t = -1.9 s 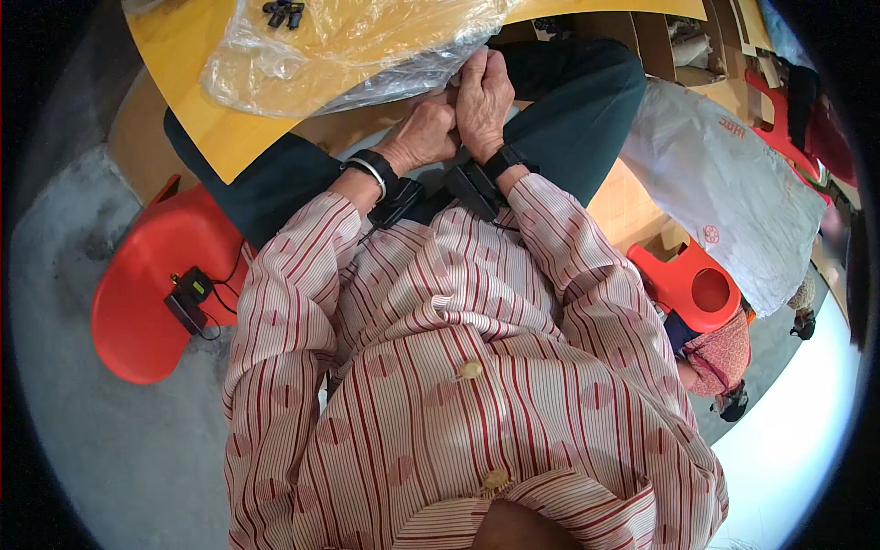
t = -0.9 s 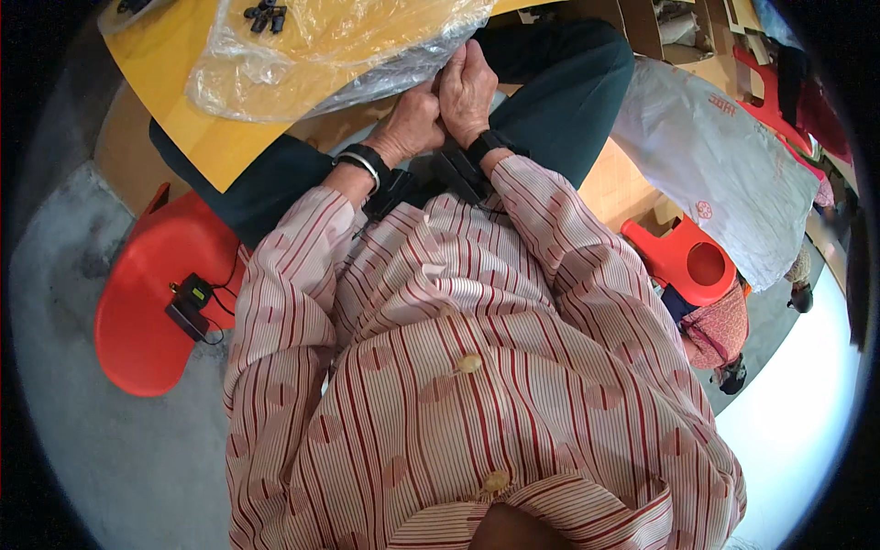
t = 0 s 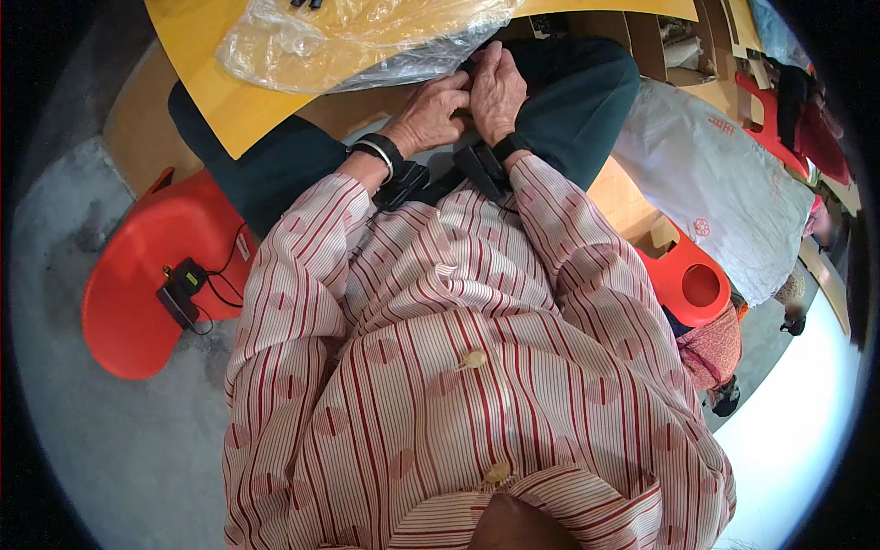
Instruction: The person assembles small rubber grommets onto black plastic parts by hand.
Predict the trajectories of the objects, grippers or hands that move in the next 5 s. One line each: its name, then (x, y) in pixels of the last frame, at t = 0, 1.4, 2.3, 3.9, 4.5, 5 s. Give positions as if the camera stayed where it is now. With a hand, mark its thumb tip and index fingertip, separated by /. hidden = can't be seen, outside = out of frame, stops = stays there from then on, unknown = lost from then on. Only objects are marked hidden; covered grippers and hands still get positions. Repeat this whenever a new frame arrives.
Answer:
black plastic cord stopper: hidden hidden (475, 113) (532, 182) (537, 229) (539, 261)
left hand: (464, 119)/(474, 109) (460, 127)/(462, 111) (471, 119)/(471, 108) (503, 184)/(521, 183) (508, 240)/(543, 237) (501, 271)/(542, 269)
right hand: (492, 45)/(482, 63) (497, 53)/(497, 70) (516, 46)/(497, 62) (542, 261)/(563, 239) (525, 287)/(547, 201) (509, 304)/(523, 244)

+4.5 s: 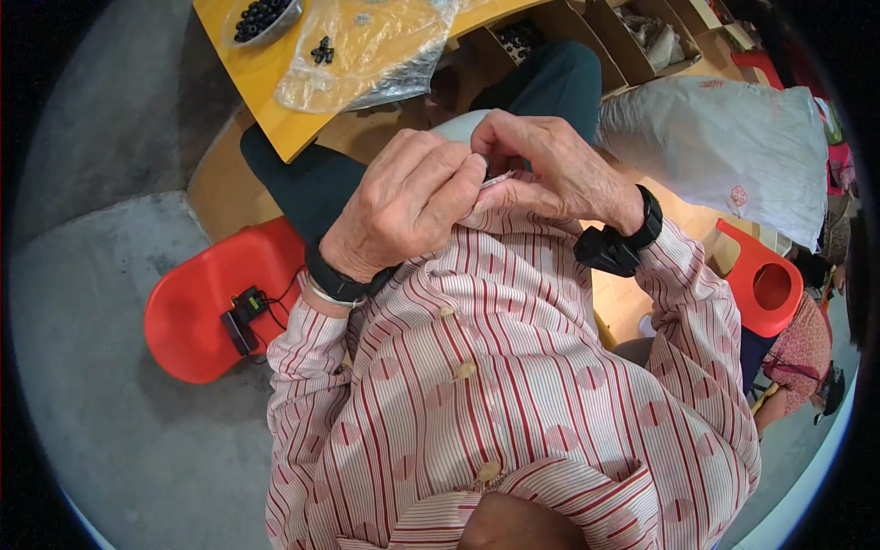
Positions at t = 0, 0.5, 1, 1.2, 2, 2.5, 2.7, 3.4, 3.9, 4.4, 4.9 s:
black plastic cord stopper: (481, 169) (496, 200) (479, 207) (486, 228) (447, 161) (469, 162) (467, 164) (454, 167) (451, 169) (451, 177) (445, 187)
left hand: (462, 188)/(473, 162) (463, 216)/(484, 192) (450, 219)/(459, 187) (457, 226)/(476, 201) (445, 182)/(451, 168) (460, 177)/(467, 152) (455, 175)/(457, 148) (439, 171)/(442, 146) (438, 172)/(440, 151) (438, 174)/(447, 157) (429, 165)/(425, 140)
right hand: (483, 221)/(488, 149) (478, 246)/(488, 198) (467, 256)/(482, 207) (468, 267)/(472, 213) (481, 160)/(472, 133) (484, 163)/(472, 148) (483, 167)/(473, 153) (466, 180)/(475, 162) (460, 184)/(472, 165) (456, 193)/(474, 176) (449, 206)/(449, 155)

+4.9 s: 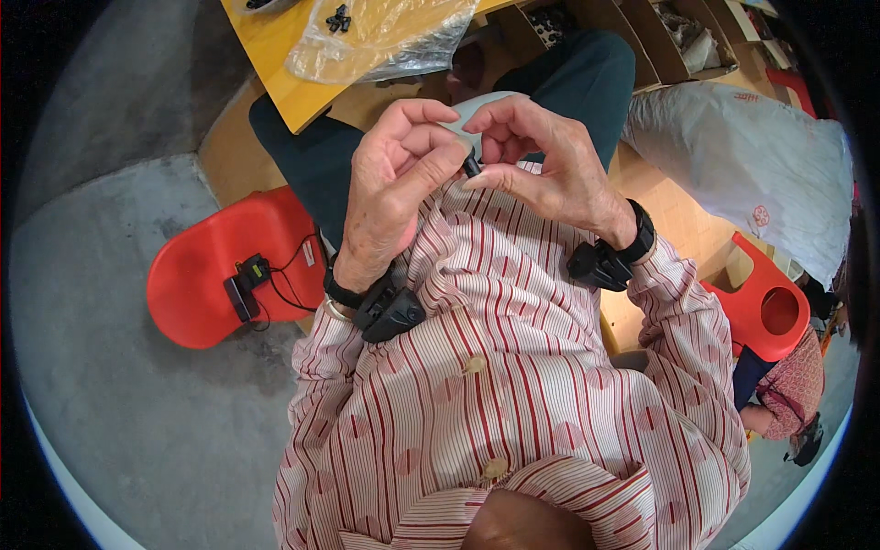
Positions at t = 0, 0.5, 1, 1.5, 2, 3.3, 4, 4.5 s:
black plastic cord stopper: (470, 165) (475, 188) (475, 180) (475, 173) (463, 160) stops
left hand: (455, 141)/(453, 113) (473, 168)/(463, 120) (472, 164)/(480, 131) (465, 158)/(470, 132) (465, 161)/(463, 134) (454, 144)/(457, 131) (460, 149)/(460, 142) (461, 151)/(459, 143)
right hand: (473, 186)/(478, 132) (477, 205)/(484, 167) (476, 207)/(489, 168) (479, 196)/(479, 153) (472, 184)/(468, 145) (468, 188)/(474, 135) (472, 183)/(475, 149) (469, 179)/(479, 154)

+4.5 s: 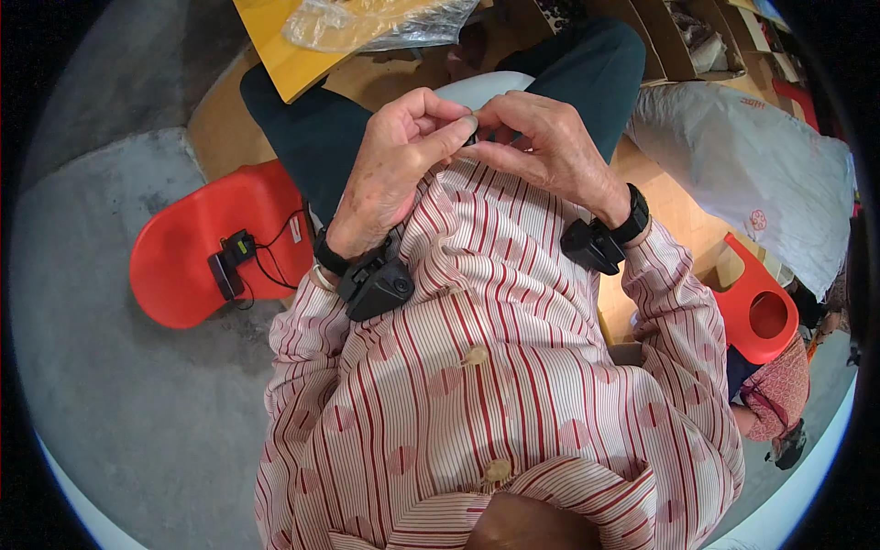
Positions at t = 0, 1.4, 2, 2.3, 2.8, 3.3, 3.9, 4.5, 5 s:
black plastic cord stopper: (472, 135) (452, 106) (495, 102) (505, 110) (508, 131) (511, 145) (508, 153) (499, 147) (493, 161)
left hand: (467, 125)/(464, 118) (447, 93)/(445, 87) (495, 84)/(491, 75) (506, 95)/(501, 87) (503, 114)/(505, 107) (504, 129)/(489, 97) (501, 144)/(510, 115) (498, 184)/(509, 119) (505, 209)/(510, 136)
right hand: (473, 155)/(485, 130) (509, 127)/(512, 112) (502, 147)/(519, 113) (491, 137)/(526, 93) (487, 164)/(525, 110) (482, 173)/(509, 122) (482, 176)/(503, 138) (482, 181)/(501, 143) (482, 196)/(500, 151)

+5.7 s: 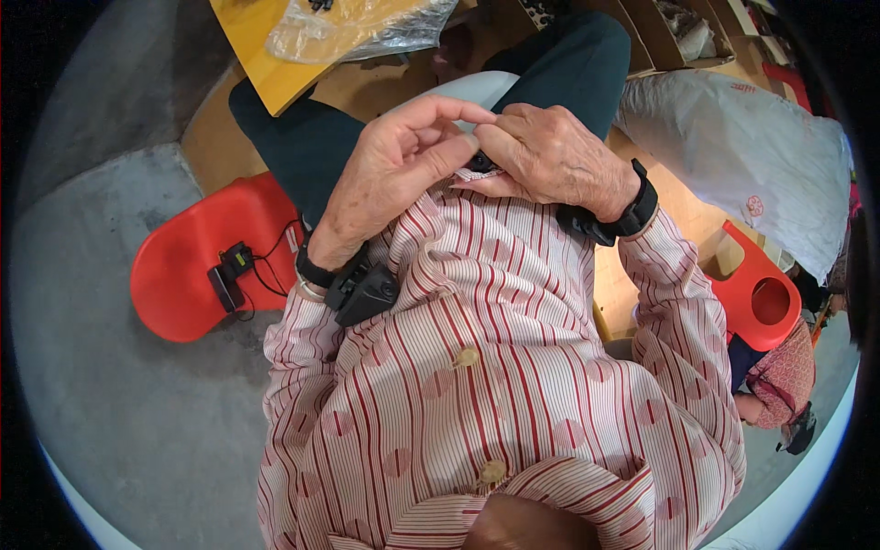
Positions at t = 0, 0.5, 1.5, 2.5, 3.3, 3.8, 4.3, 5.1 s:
black plastic cord stopper: (480, 161) (452, 130) (466, 139) (473, 169) (425, 120) hidden hidden hidden
left hand: (474, 154)/(486, 121) (438, 117)/(463, 111) (453, 141)/(453, 122) (470, 163)/(467, 158) (426, 109)/(424, 113) outside (392, 45)/(395, 49) outside
right hand: (468, 193)/(498, 146) (480, 172)/(503, 131) (478, 146)/(489, 128) (477, 168)/(494, 136) (524, 113)/(541, 97) (522, 92)/(530, 88) (528, 91)/(538, 88) (532, 95)/(542, 94)

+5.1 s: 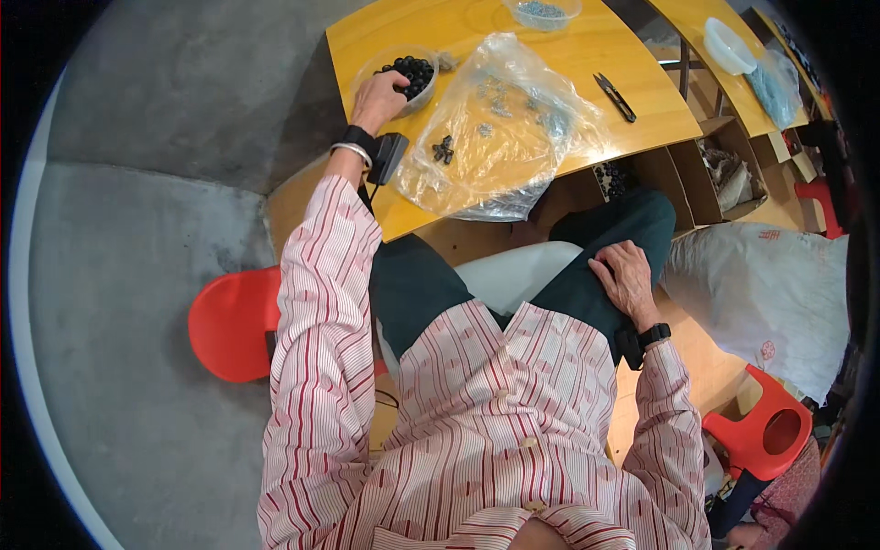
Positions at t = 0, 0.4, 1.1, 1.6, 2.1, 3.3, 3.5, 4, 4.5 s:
tiny metal spring: hidden hidden hidden hidden hidden hidden (504, 143) (498, 153) (483, 164)
left hand: (396, 96)/(404, 85) (408, 88)/(412, 81) (406, 92)/(401, 92) (396, 77)/(397, 70) (475, 172)/(474, 159) (473, 176)/(471, 162) (472, 177)/(474, 161) (460, 169)/(470, 164) (474, 181)/(469, 165)
right hand: (594, 264)/(602, 262) (594, 262)/(603, 260) (593, 262)/(603, 261) (594, 263)/(600, 259) (591, 244)/(595, 242) (508, 152)/(513, 146) (510, 154)/(514, 147) (506, 161)/(509, 156) (496, 176)/(496, 165)

